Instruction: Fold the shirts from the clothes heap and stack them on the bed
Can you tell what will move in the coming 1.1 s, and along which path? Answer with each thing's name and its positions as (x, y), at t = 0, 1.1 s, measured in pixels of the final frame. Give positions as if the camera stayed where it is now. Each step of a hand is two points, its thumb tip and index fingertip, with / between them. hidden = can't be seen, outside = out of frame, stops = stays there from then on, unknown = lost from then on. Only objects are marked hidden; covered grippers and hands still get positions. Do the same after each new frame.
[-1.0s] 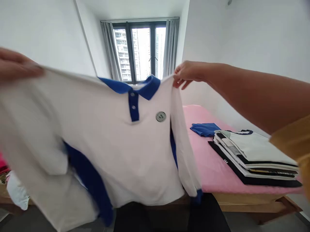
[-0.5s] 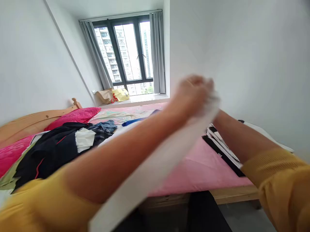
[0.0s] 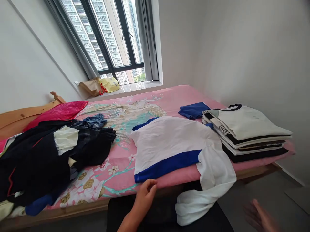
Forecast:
white and blue long-sleeved polo shirt: (172, 142) (171, 149)
left hand: (159, 185)/(159, 184) (140, 187)/(141, 183)
right hand: (249, 198)/(248, 199) (254, 183)/(248, 179)

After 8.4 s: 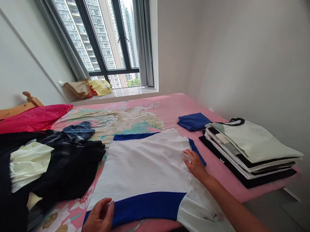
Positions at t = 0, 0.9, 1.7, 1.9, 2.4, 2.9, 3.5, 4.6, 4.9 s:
white and blue long-sleeved polo shirt: (148, 171) (152, 161) (145, 163) (144, 162) (145, 161) (145, 161) (147, 157) (150, 160) (151, 159)
left hand: (115, 202)/(111, 200) (153, 171)/(153, 163) stops
right hand: (184, 157)/(182, 153) (170, 131)/(169, 131) (150, 138)/(152, 138) (156, 125)/(157, 127) (164, 121)/(164, 120) (156, 132)/(155, 131) (151, 144)/(150, 139) (163, 117)/(164, 118) (160, 125)/(162, 120)

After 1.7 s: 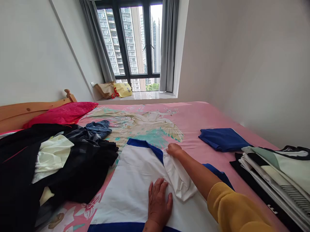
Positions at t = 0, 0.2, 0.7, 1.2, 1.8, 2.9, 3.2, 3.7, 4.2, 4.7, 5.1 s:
white and blue long-sleeved polo shirt: (157, 177) (156, 176) (158, 174) (157, 174) (161, 172) (162, 173) (163, 173) (167, 175) stops
left hand: (167, 193)/(168, 184) (167, 193)/(168, 184) (168, 194)/(168, 183) (168, 194)/(168, 184) (168, 192)/(169, 183) (166, 192)/(167, 182) (167, 192)/(168, 182) (167, 191)/(168, 181) (169, 189)/(168, 181) (173, 201)/(169, 185) outside
right hand: (167, 149)/(168, 149) (175, 135)/(175, 137) (185, 131)/(184, 130) (173, 142)/(172, 140) (168, 157)/(166, 151) (183, 126)/(184, 127) (179, 135)/(182, 129) (205, 154)/(205, 149) (213, 180)/(208, 168) (232, 231)/(225, 208) outside

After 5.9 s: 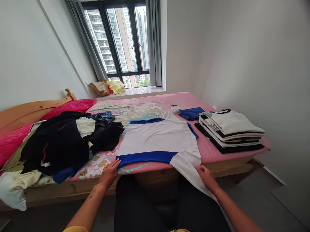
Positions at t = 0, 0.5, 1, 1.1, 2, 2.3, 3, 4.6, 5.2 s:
left hand: (115, 169)/(122, 161) (113, 174)/(121, 167) (118, 177)/(120, 171) (122, 170)/(124, 165) (136, 159)/(134, 152) (139, 150)/(139, 147) unknown
right hand: (195, 167)/(196, 171) (207, 183)/(204, 182) (213, 200)/(211, 193) (203, 184)/(200, 177) (165, 144)/(165, 139) (148, 142)/(149, 137) (170, 140)/(171, 134) (197, 162)/(196, 154) (216, 195)/(212, 195)

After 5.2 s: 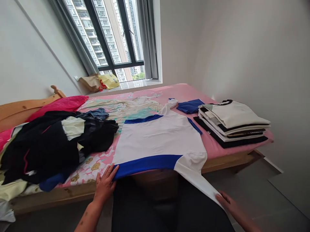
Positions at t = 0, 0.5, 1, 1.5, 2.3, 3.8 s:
white and blue long-sleeved polo shirt: (155, 140) (155, 141) (156, 141) (159, 147) (158, 140) (156, 139)
left hand: (114, 179)/(119, 166) (111, 183)/(114, 175) (116, 182)/(115, 172) (196, 222)/(199, 194) (194, 171)/(195, 179) (112, 164)/(113, 162)

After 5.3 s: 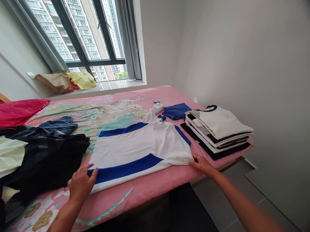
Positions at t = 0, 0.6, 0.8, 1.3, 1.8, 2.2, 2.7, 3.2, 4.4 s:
white and blue long-sleeved polo shirt: (143, 147) (153, 140) (155, 138) (152, 138) (152, 138) (150, 140) (146, 147) (142, 147) (137, 147)
left hand: (101, 165)/(98, 161) (159, 126)/(156, 127) (160, 124)/(157, 126) (150, 115)/(149, 116) unknown
right hand: (189, 161)/(185, 157) (196, 161)/(187, 152) (196, 159)/(187, 148) (192, 151)/(188, 144) (190, 149)/(188, 150) (190, 147)/(187, 148) (189, 152)/(188, 153) (187, 154)/(189, 156) (175, 148)/(175, 147)

